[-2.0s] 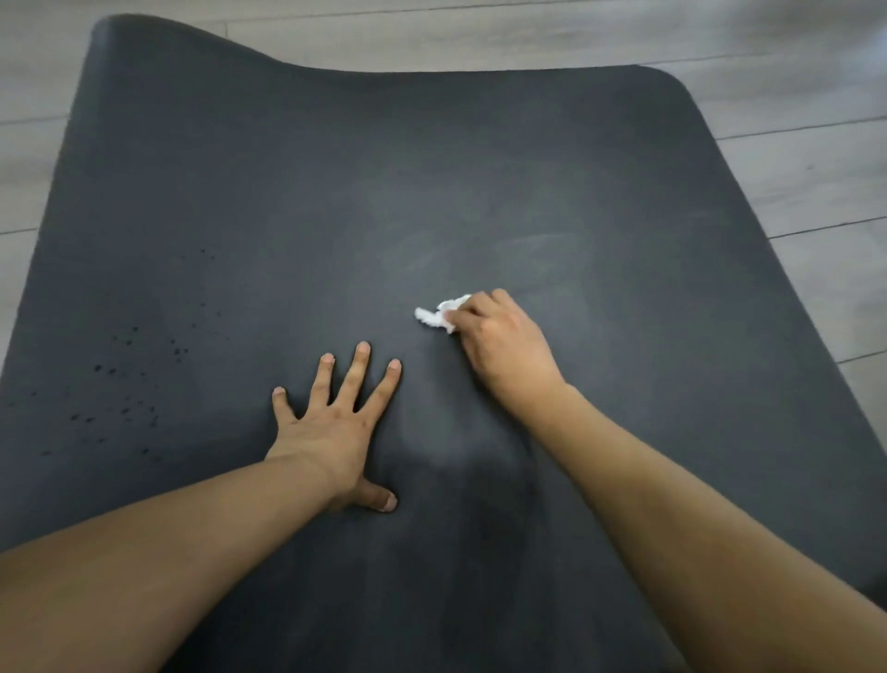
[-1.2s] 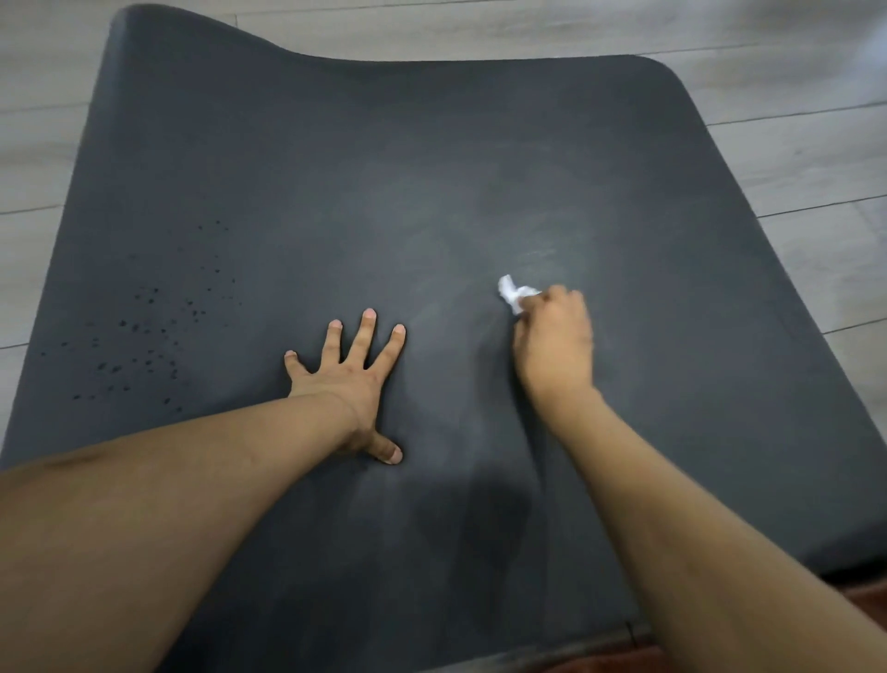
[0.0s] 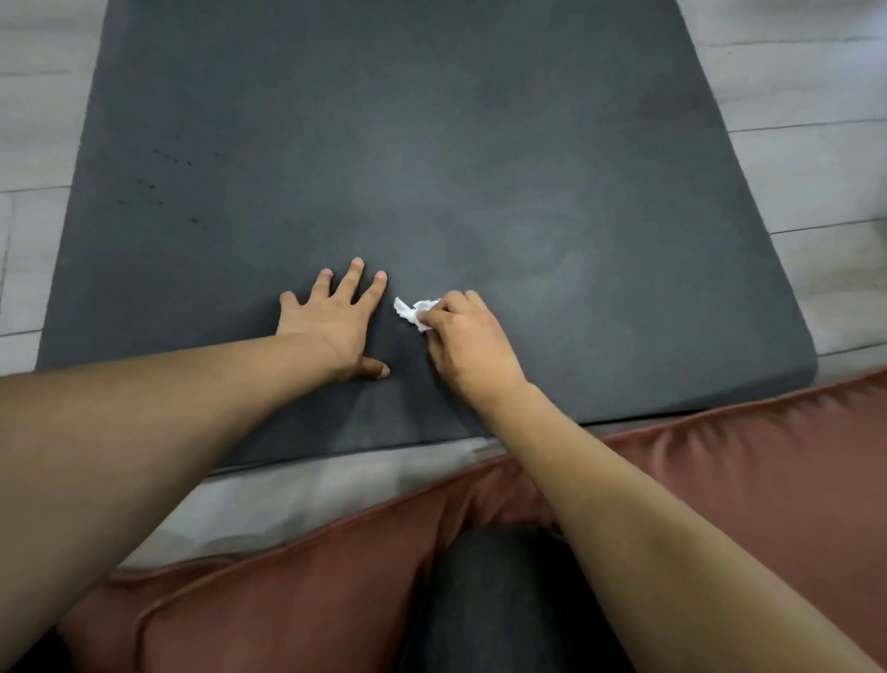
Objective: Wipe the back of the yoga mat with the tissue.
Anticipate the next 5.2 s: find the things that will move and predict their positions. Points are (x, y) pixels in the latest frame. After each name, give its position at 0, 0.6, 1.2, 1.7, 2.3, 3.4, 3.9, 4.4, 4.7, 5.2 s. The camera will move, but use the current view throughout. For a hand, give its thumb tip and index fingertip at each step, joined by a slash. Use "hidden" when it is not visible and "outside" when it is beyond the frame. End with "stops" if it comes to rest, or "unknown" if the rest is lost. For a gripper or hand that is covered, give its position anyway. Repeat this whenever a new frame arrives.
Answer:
crumpled white tissue: (417, 312) (398, 407) (444, 240) (388, 123) outside outside outside outside outside outside
left hand: (392, 368)/(377, 271) (383, 395)/(372, 313) (351, 286)/(347, 242) (245, 107)/(226, 58) (230, 31)/outside (234, 48)/(209, 24) (232, 39)/(204, 6) (203, 82)/(181, 38) (202, 81)/(182, 55) (201, 78)/(179, 39)
right hand: (445, 332)/(427, 325) (447, 401)/(434, 398) (495, 238)/(489, 236) (398, 138)/(397, 135) outside outside outside outside (151, 4)/outside (271, 5)/(272, 5)

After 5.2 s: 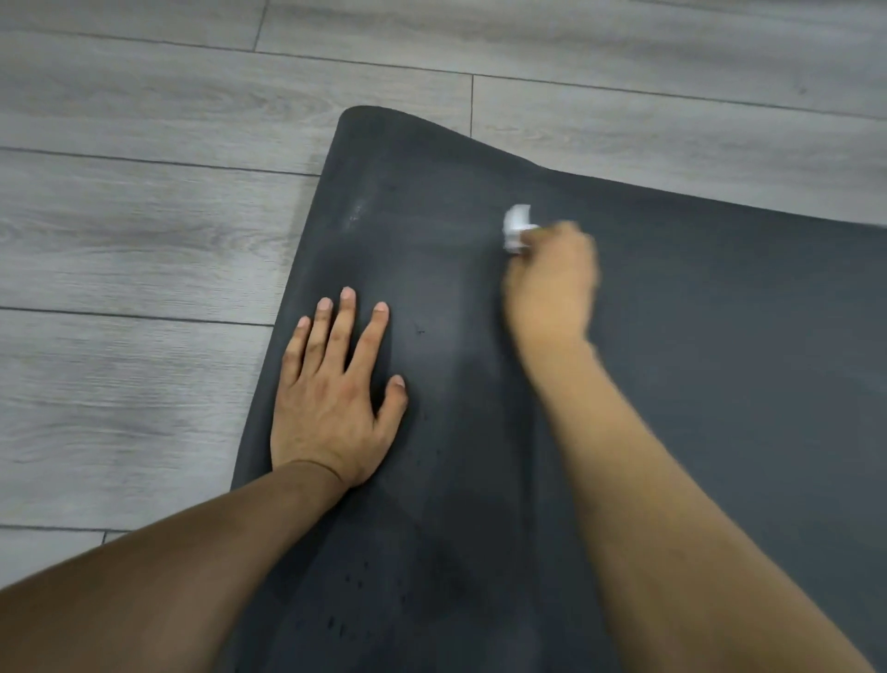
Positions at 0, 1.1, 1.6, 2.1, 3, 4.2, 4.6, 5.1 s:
crumpled white tissue: (518, 229) (612, 270) (410, 222) (329, 296) (418, 374) (320, 386) (373, 389) (490, 406)
left hand: (392, 374)/(372, 306) (364, 481)/(344, 398) (365, 482)/(346, 397) (365, 483)/(345, 399) (365, 475)/(344, 394) (341, 662)/(316, 556) (338, 661)/(314, 557) (336, 655)/(311, 555)
right hand: (504, 269)/(499, 257) (630, 302)/(620, 278) (423, 247)/(407, 241) (356, 323)/(338, 312) (449, 408)/(429, 386) (357, 369)/(348, 367) (442, 392)/(421, 380) (528, 433)/(504, 416)

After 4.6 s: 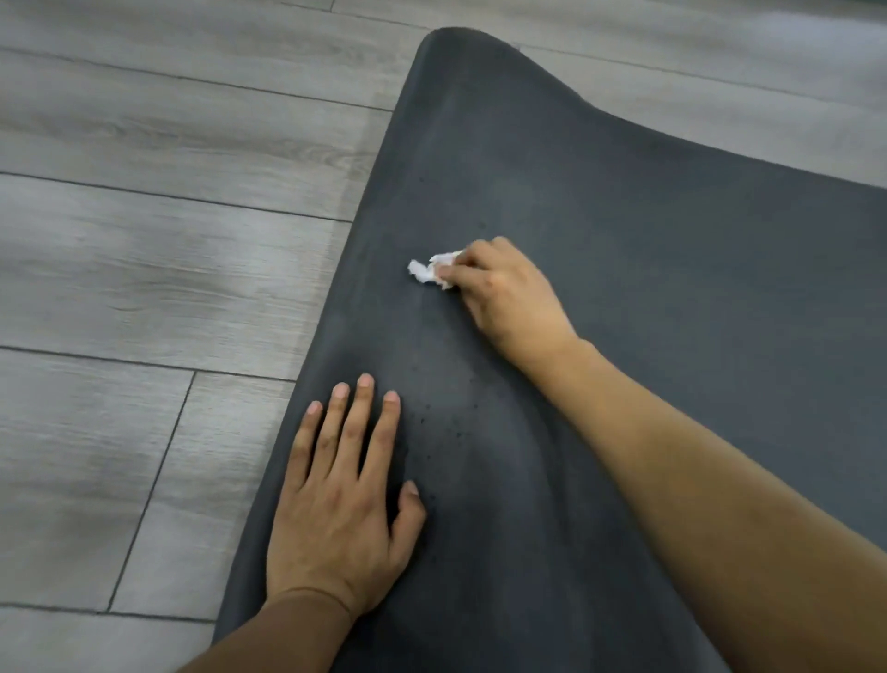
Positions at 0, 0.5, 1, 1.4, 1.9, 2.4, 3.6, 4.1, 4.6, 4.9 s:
crumpled white tissue: (437, 269) (541, 285) (548, 338) (504, 415) (449, 457) (374, 529) outside (451, 528) (508, 408) (478, 495)
left hand: (403, 485)/(382, 400) (403, 477)/(381, 396) (403, 472)/(379, 393) (406, 475)/(379, 393) (405, 487)/(384, 418) (340, 652)/(350, 561) (241, 601)/(288, 549) (304, 608)/(349, 548) (351, 562)/(374, 493) (355, 555)/(387, 487)
right hand: (498, 272)/(479, 264) (575, 306)/(550, 299) (592, 352)/(578, 339) (554, 434)/(522, 415) (485, 481)/(464, 466) (420, 543)/(398, 533) outside (485, 541)/(469, 530) (543, 417)/(533, 416) (513, 518)/(492, 505)

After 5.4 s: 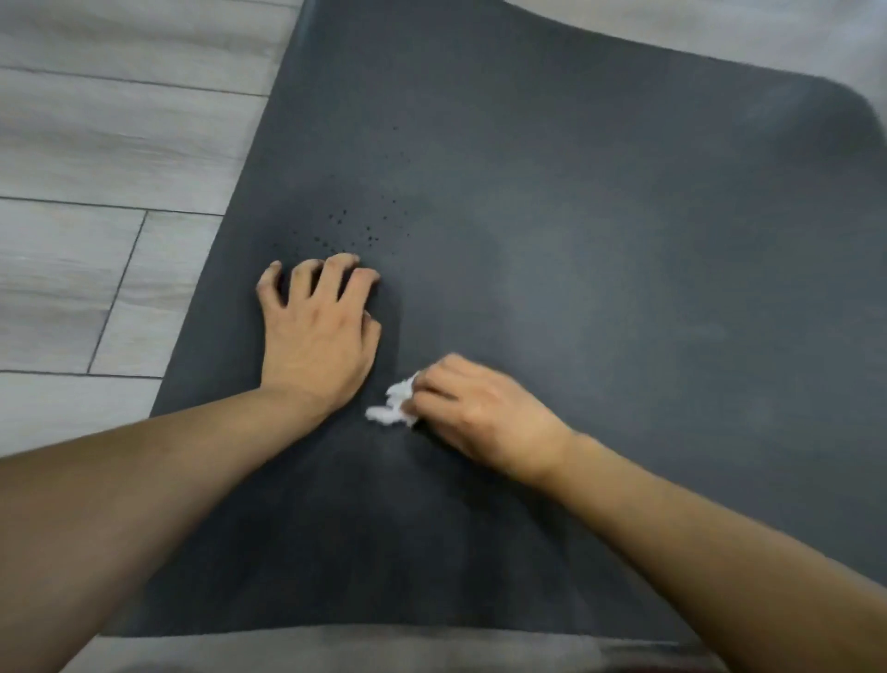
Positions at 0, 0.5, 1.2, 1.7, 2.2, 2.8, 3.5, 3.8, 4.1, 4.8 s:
crumpled white tissue: (396, 402) (613, 210) (660, 189) (680, 223) (589, 253) (575, 305) (400, 430) (667, 401) (363, 489) (386, 577)
left hand: (361, 313)/(367, 277) (475, 257)/(470, 217) (474, 260)/(469, 218) (475, 258)/(472, 219) (409, 363)/(399, 306) (383, 497)/(395, 362) (376, 504)/(395, 365) (377, 502)/(394, 367) (373, 493)/(393, 366) (371, 501)/(392, 367)
right hand: (440, 373)/(436, 377) (628, 215)/(620, 209) (647, 210)/(637, 203) (692, 245)/(685, 236) (584, 277)/(571, 264) (571, 348)/(553, 331) (433, 462)/(419, 456) (677, 432)/(658, 408) (389, 534)/(383, 527) (422, 562)/(427, 542)

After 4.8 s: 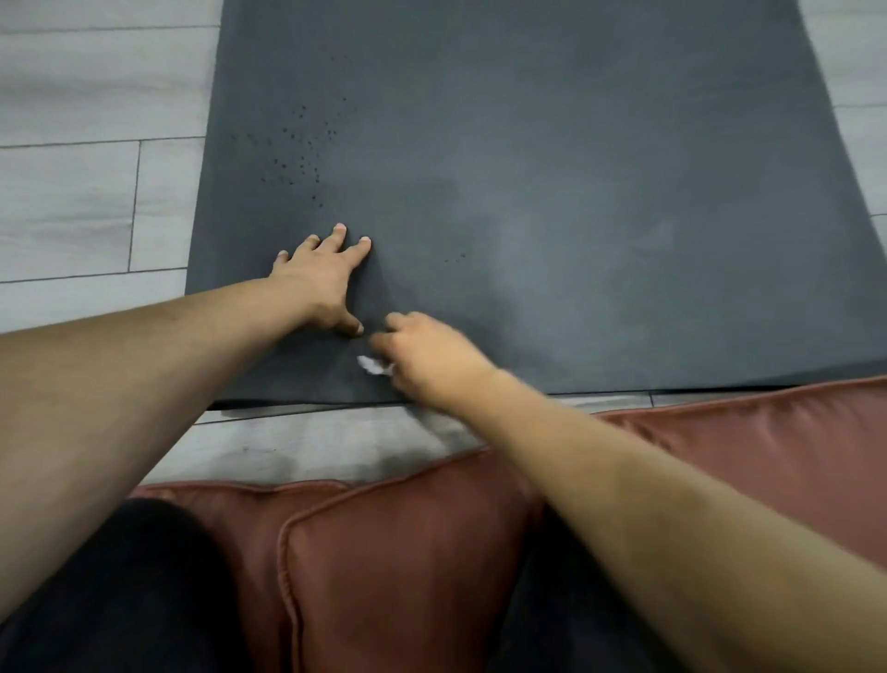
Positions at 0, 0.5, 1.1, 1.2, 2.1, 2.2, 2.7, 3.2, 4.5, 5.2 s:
crumpled white tissue: (376, 365) (512, 307) (620, 193) (656, 152) (602, 22) (662, 18) (680, 88) (647, 185) (798, 83) outside
left hand: (360, 332)/(361, 234) (476, 296)/(472, 241) (578, 165)/(571, 122) (580, 157)/(573, 117) (568, 164)/(559, 127) (568, 164)/(559, 126) (571, 161)/(565, 119) (580, 158)/(570, 123) (727, 124)/(709, 88) (707, 131)/(702, 89)
right hand: (398, 350)/(402, 343) (534, 315)/(525, 315) (641, 196)/(632, 202) (690, 151)/(682, 153) (619, 33)/(612, 31) (672, 27)/(664, 27) (699, 99)/(686, 93) (678, 206)/(663, 203) (820, 85)/(808, 83) (791, 2)/(772, 0)

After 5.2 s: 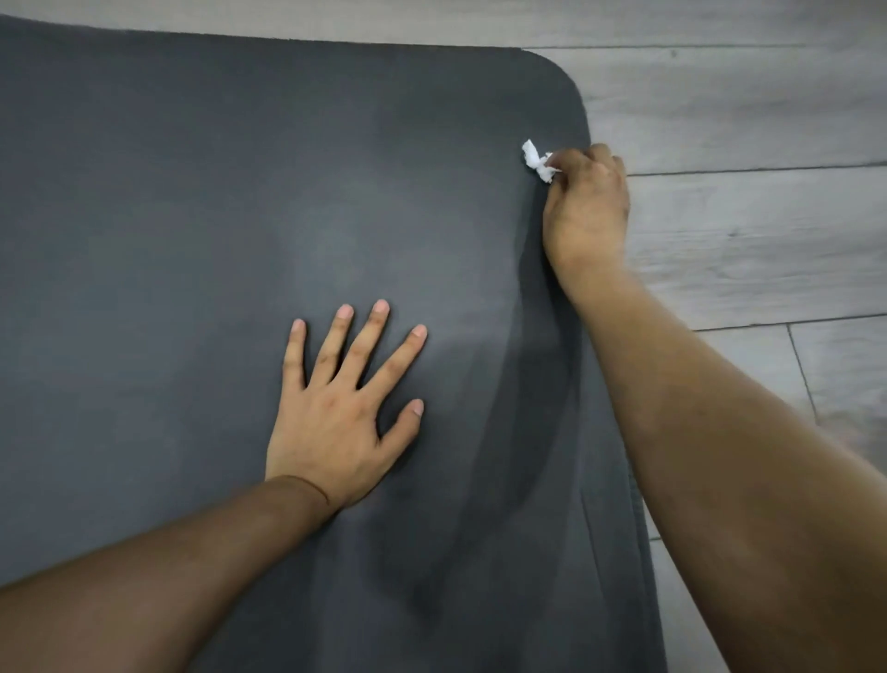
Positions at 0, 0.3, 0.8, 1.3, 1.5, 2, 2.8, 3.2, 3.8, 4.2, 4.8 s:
crumpled white tissue: (541, 164) (506, 318) (400, 591) outside outside outside outside outside (648, 558) (708, 437) (572, 487)
dark gray folded yoga mat: (173, 375) (173, 375) (173, 375) (173, 375) (173, 375) (133, 391) (107, 406) (74, 428) (122, 462) (171, 367) (87, 395)
left hand: (411, 401)/(408, 329) (416, 399)/(413, 327) outside/(231, 604) outside outside outside (276, 607)/(295, 598) (330, 561)/(329, 544) (273, 645)/(233, 536) (279, 600)/(231, 488) (141, 650)/(161, 548)
right hand: (569, 181)/(551, 170) (530, 339)/(516, 322) (429, 641)/(401, 630) outside outside outside outside outside (651, 542)/(651, 507) (652, 492)/(700, 482) (540, 551)/(571, 507)

